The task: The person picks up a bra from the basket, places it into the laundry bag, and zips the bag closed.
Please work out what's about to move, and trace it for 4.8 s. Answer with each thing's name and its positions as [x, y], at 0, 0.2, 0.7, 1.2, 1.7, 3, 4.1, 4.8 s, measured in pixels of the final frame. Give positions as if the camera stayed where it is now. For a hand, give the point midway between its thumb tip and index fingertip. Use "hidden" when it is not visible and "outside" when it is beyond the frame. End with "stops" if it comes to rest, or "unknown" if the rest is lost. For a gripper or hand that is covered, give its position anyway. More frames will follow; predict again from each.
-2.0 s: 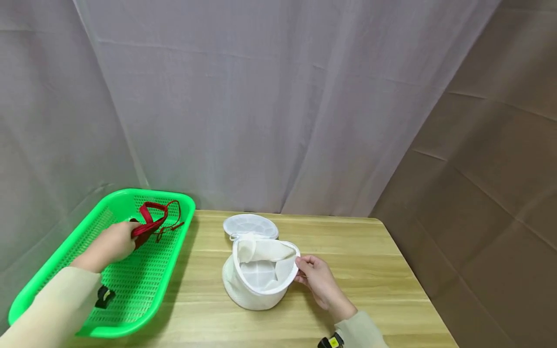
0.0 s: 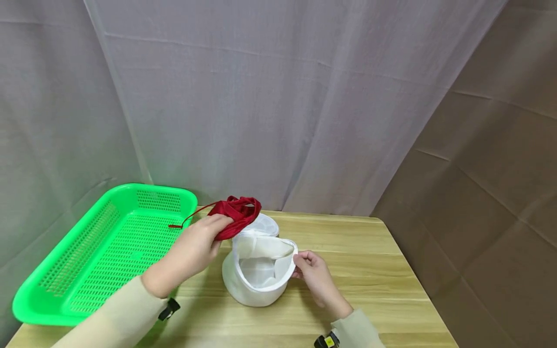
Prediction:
red bra: [235, 215] [249, 221] [262, 248] [258, 257] [256, 262] [256, 265] stops
left hand: [239, 229] [253, 237] [270, 258] [263, 275] [260, 285] [241, 231] [216, 234] [253, 228]

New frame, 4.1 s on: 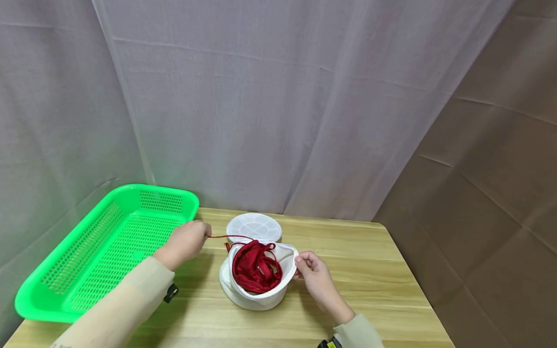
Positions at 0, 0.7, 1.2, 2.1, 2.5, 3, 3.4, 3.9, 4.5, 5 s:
left hand: [217, 236] [255, 230] [269, 250] [262, 260] [246, 249] [246, 252] [248, 258] [245, 242] [243, 247] [241, 223]

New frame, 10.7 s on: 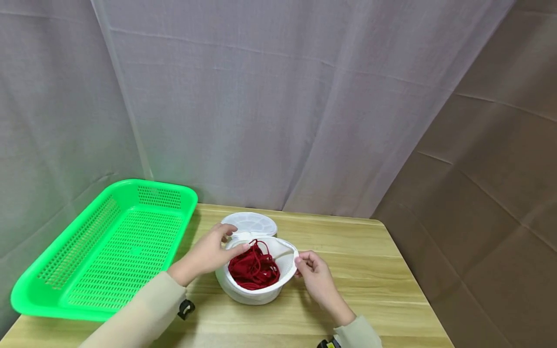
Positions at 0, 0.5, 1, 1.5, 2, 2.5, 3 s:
left hand: [253, 237] [243, 241] [236, 228] [231, 232] [232, 225] [230, 217] [232, 207]

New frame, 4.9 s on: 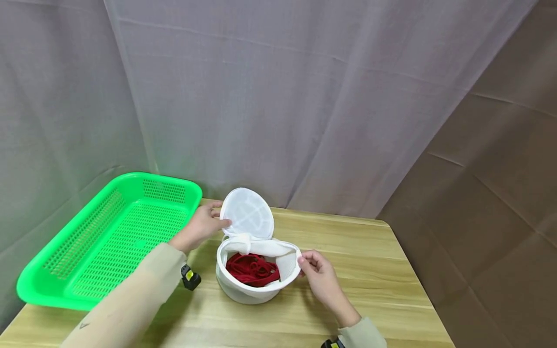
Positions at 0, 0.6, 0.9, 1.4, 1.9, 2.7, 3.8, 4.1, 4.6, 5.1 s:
left hand: [239, 212] [237, 215] [236, 216] [238, 219] [238, 218] [241, 241] [243, 233] [248, 234] [250, 235] [249, 224]

